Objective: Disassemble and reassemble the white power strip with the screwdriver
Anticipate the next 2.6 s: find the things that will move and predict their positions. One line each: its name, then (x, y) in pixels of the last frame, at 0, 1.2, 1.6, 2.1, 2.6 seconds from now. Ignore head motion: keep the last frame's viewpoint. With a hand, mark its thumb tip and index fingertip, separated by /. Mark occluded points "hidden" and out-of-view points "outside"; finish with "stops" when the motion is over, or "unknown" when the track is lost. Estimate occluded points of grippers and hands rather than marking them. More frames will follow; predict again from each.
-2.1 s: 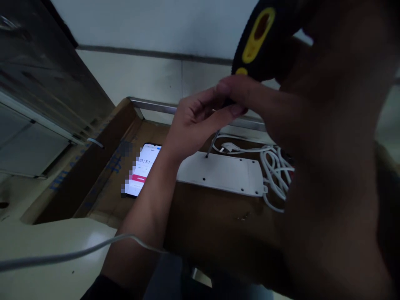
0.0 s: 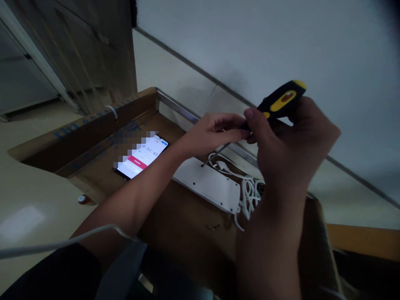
left hand: (259, 137)/(255, 136) (255, 136)/(258, 128) (251, 134)/(258, 127) (249, 133)/(249, 127) (247, 152)/(241, 134)
right hand: (246, 113)/(261, 116) (253, 113)/(263, 111) (252, 113)/(263, 112) (248, 121)/(259, 111) (236, 121)/(250, 122)

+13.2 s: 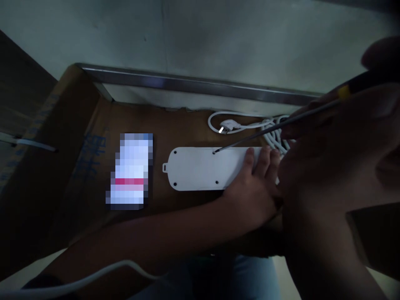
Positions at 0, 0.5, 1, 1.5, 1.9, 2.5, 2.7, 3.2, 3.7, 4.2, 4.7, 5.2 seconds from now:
black and yellow screwdriver: hidden hidden hidden hidden hidden (368, 48) (336, 69) (326, 98) (296, 144) hidden (288, 167) (302, 172)
left hand: (280, 194)/(287, 169) (279, 203)/(272, 193) (274, 213)/(270, 203) (221, 188)/(202, 169) (224, 190)/(215, 186) (245, 210)/(244, 200) (244, 210)/(246, 200) (241, 206)/(236, 197) (231, 196)/(215, 193) (214, 172)/(211, 169) (218, 189)/(197, 152) (217, 187)/(194, 150)

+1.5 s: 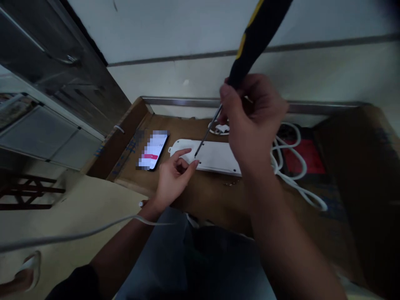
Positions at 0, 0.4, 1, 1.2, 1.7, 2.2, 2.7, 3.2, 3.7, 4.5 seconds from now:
black and yellow screwdriver: (238, 73) (235, 75) (238, 82) (223, 91) (211, 102) (196, 118) (188, 119) (196, 128) (191, 125) (194, 123)
left hand: (197, 161)/(192, 152) (203, 167)/(201, 167) (220, 187)/(223, 183) (220, 187)/(225, 183) (217, 183)/(217, 180) (201, 166)/(195, 165) (199, 155)/(201, 155) (204, 170)/(193, 144) stops
right hand: (222, 88)/(225, 96) (221, 87)/(226, 97) (225, 96)/(226, 99) (212, 105)/(217, 108) (204, 118)/(205, 118) (193, 134)/(197, 130) (171, 88)/(198, 76) (169, 97)/(191, 91) (187, 118)/(186, 108) (192, 127)/(184, 105)

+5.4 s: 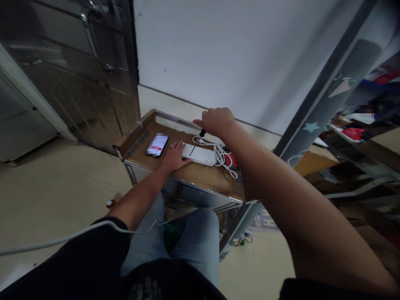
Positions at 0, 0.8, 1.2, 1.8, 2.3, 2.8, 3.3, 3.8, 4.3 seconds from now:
right hand: (196, 121)/(203, 121) (201, 122)/(200, 113) (198, 119)/(201, 115) (201, 119)/(200, 115) (205, 113)/(199, 114) (199, 116)/(196, 114) (199, 118)/(200, 116) (208, 126)/(208, 113) (206, 126)/(206, 109)

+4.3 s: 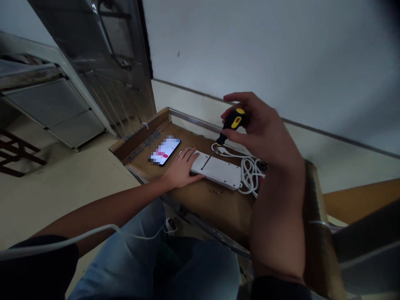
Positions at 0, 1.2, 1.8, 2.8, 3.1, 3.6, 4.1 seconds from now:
right hand: (220, 134)/(222, 105) (216, 123)/(217, 109) (220, 117)/(223, 109) (215, 127)/(227, 108) (213, 128)/(225, 111) (221, 128)/(222, 108) (222, 128)/(223, 108)

